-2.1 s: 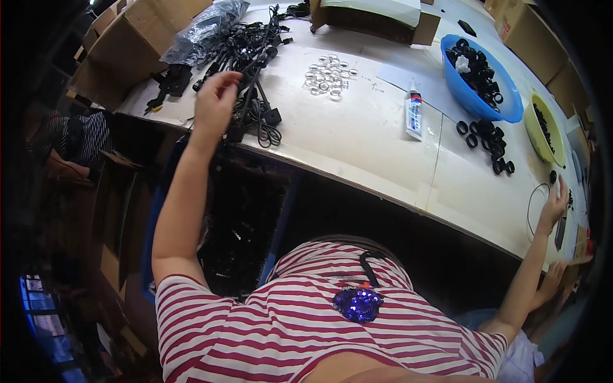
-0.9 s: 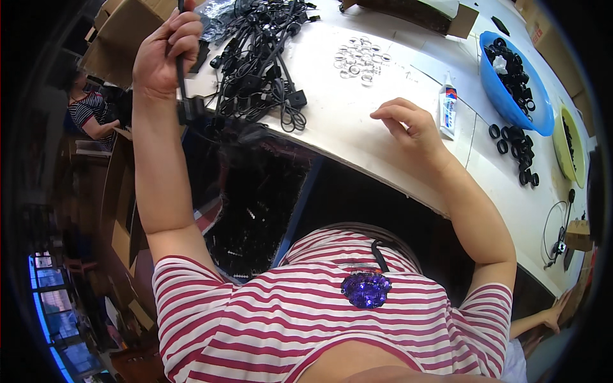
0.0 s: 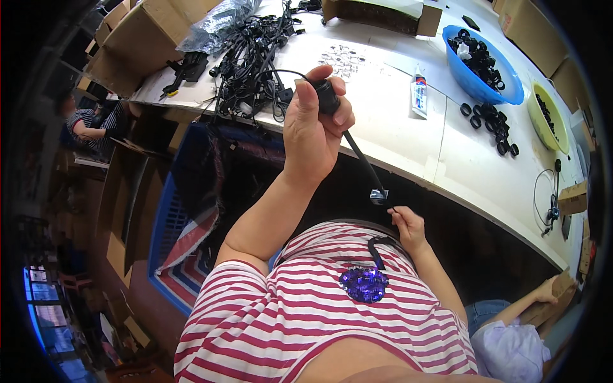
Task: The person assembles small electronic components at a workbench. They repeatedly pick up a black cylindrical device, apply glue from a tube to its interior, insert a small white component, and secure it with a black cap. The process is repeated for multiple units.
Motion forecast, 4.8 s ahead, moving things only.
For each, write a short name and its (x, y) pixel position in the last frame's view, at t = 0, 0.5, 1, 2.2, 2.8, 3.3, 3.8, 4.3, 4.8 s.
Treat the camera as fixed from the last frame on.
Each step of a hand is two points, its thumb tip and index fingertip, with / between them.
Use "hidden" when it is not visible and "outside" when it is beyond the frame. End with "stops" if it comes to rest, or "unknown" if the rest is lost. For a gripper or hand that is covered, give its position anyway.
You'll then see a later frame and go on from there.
black gooseneck lamp with cable: (330, 103) (314, 90) (379, 156) (392, 190) (389, 193) (391, 182) (395, 185) (390, 183) (387, 184)
left hand: (294, 87)/(327, 69) (275, 74)/(310, 59) (372, 137)/(389, 140) (383, 178)/(383, 177) (384, 185)/(383, 183) (385, 164)/(387, 164) (389, 172)/(390, 170) (385, 158)/(385, 165) (383, 159)/(384, 164)
right hand: (393, 215)/(391, 212) (404, 220)/(404, 216) (410, 178)/(413, 156) (402, 181)/(401, 180) (397, 183)/(399, 186) (399, 172)/(400, 165) (403, 175)/(404, 167) (403, 176)/(402, 169) (401, 176)/(398, 169)

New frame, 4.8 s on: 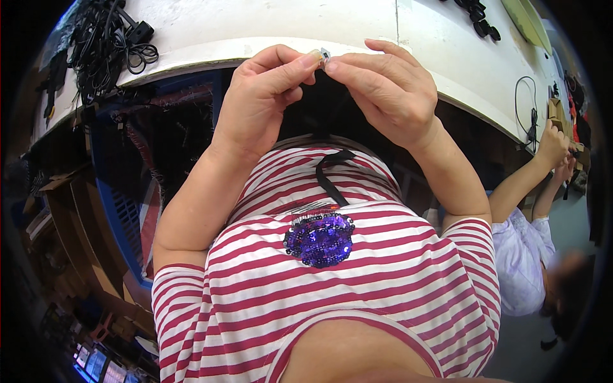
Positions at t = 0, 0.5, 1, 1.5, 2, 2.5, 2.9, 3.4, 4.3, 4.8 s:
black gooseneck lamp with cable: (324, 96) (317, 96) (315, 90) (290, 70) (233, 58) (221, 55) (215, 76) (215, 82) (214, 86) (226, 91)
white glue tube: outside outside outside outside outside (272, 40) (245, 68) (238, 83) (261, 79) (269, 93)
left hand: (307, 58)/(310, 65) (307, 70)/(309, 73) (297, 60)/(302, 62) (303, 88)/(305, 51) (276, 62)/(265, 47) (259, 50)/(256, 36) (253, 72)/(253, 54) (254, 82)/(253, 66) (259, 103)/(250, 71) (263, 106)/(260, 82)
right hand: (345, 77)/(337, 68) (342, 73)/(332, 68) (330, 63)/(324, 52) (324, 58)/(321, 45) outside (284, 14)/(287, 21) (252, 62)/(273, 59) (250, 72)/(276, 77) (273, 54)/(283, 77) (268, 57)/(280, 95)

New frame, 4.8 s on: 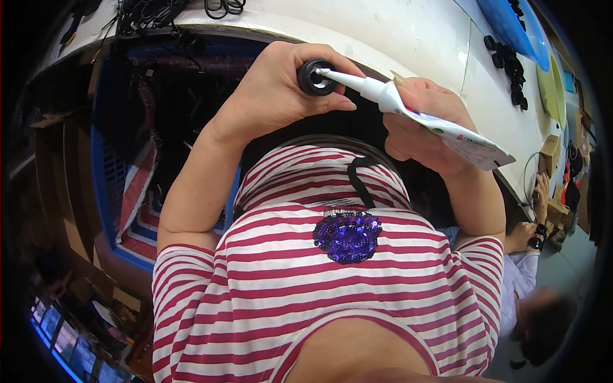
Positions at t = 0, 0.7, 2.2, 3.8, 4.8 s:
black gooseneck lamp with cable: (316, 78) (313, 74) (305, 47) (302, 11) (336, 38)
white glue tube: (426, 120) (404, 126) outside stops
small clear lens: hidden hidden hidden outside (353, 25)
left hand: (350, 108)/(355, 84) (348, 95)/(355, 72) (349, 63)/(342, 11) (309, 35)/outside (344, 61)/(348, 44)
right hand: (399, 76)/(398, 113) (366, 86)/(356, 110) (300, 129)/(294, 107) outside (374, 36)/(354, 8)

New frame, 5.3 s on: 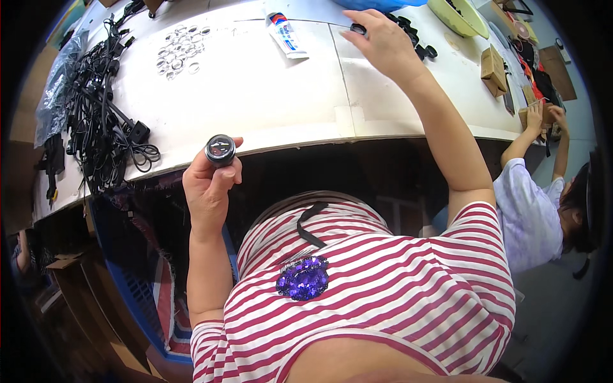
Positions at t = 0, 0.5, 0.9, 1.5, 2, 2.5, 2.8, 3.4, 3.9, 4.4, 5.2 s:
black gooseneck lamp with cable: (220, 151) (193, 156) (158, 181) (183, 179) (176, 190) (180, 185) (186, 180) (189, 187) (182, 191) (199, 209) (237, 218)
black ring cap: (358, 31) (244, 86) (242, 95) (228, 144) (235, 153) (234, 148) (239, 141) (244, 158) (243, 154) (249, 153) (75, 167)
left hand: (232, 167)/(237, 140) (227, 169)/(230, 143) (217, 167)/(222, 144) (238, 167)/(237, 150) (240, 172)/(243, 154) (244, 169)/(243, 151) (246, 167)/(242, 146) (253, 178)/(249, 156) (254, 176)/(246, 152) (255, 177)/(247, 156) (89, 206)/(117, 131)
right hand: (343, 32)/(342, 13) (255, 93)/(242, 67) (250, 103)/(232, 86) (241, 156)/(216, 131) (247, 165)/(216, 148) (244, 163)/(221, 137) (255, 160)/(228, 129) (258, 162)/(225, 152) (251, 179)/(254, 139) (254, 174)/(261, 140) (270, 215)/(274, 225)

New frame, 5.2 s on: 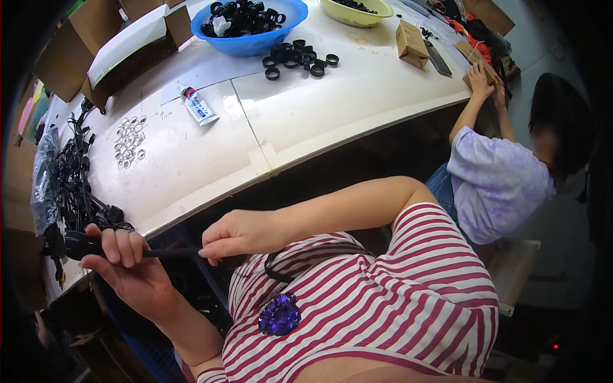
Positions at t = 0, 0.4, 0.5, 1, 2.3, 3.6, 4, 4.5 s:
black gooseneck lamp with cable: (125, 251) (241, 127) (274, 102) (375, 47) (445, 75) stops
black gooseneck lamp with cable: hidden hidden hidden hidden (90, 216) (142, 219) (137, 213) (178, 215)
left hand: (85, 268)/(92, 221) (120, 236)/(131, 195) (134, 226)/(142, 191) (149, 219)/(153, 192) (93, 206)/(90, 209) (108, 237)/(120, 202) (98, 245)/(105, 208) (197, 214)/(181, 188)

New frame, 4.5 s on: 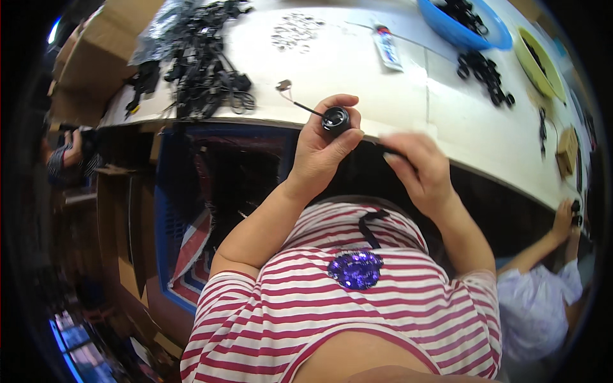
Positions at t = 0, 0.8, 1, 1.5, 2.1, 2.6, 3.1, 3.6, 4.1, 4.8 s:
black gooseneck lamp with cable: (335, 121) (352, 160) (355, 164) (357, 169) (354, 159) (358, 167) (352, 160) (351, 161) (365, 163) (302, 123)
left hand: (357, 134)/(354, 101) (337, 141)/(337, 143) (338, 143)/(343, 144) (346, 156)/(346, 156) (339, 135)/(345, 140) (346, 152)/(349, 154) (344, 139)/(348, 141) (340, 141)/(342, 148) (356, 169)/(345, 137) (323, 128)/(322, 127)
right hand: (388, 161)/(386, 139) (363, 153)/(362, 149) (362, 153)/(364, 154) (370, 158)/(370, 158) (364, 150)/(359, 142) (366, 155)/(364, 147) (364, 153)/(360, 146) (359, 147)/(358, 138) (362, 134)/(359, 130) (386, 43)/(392, 34)

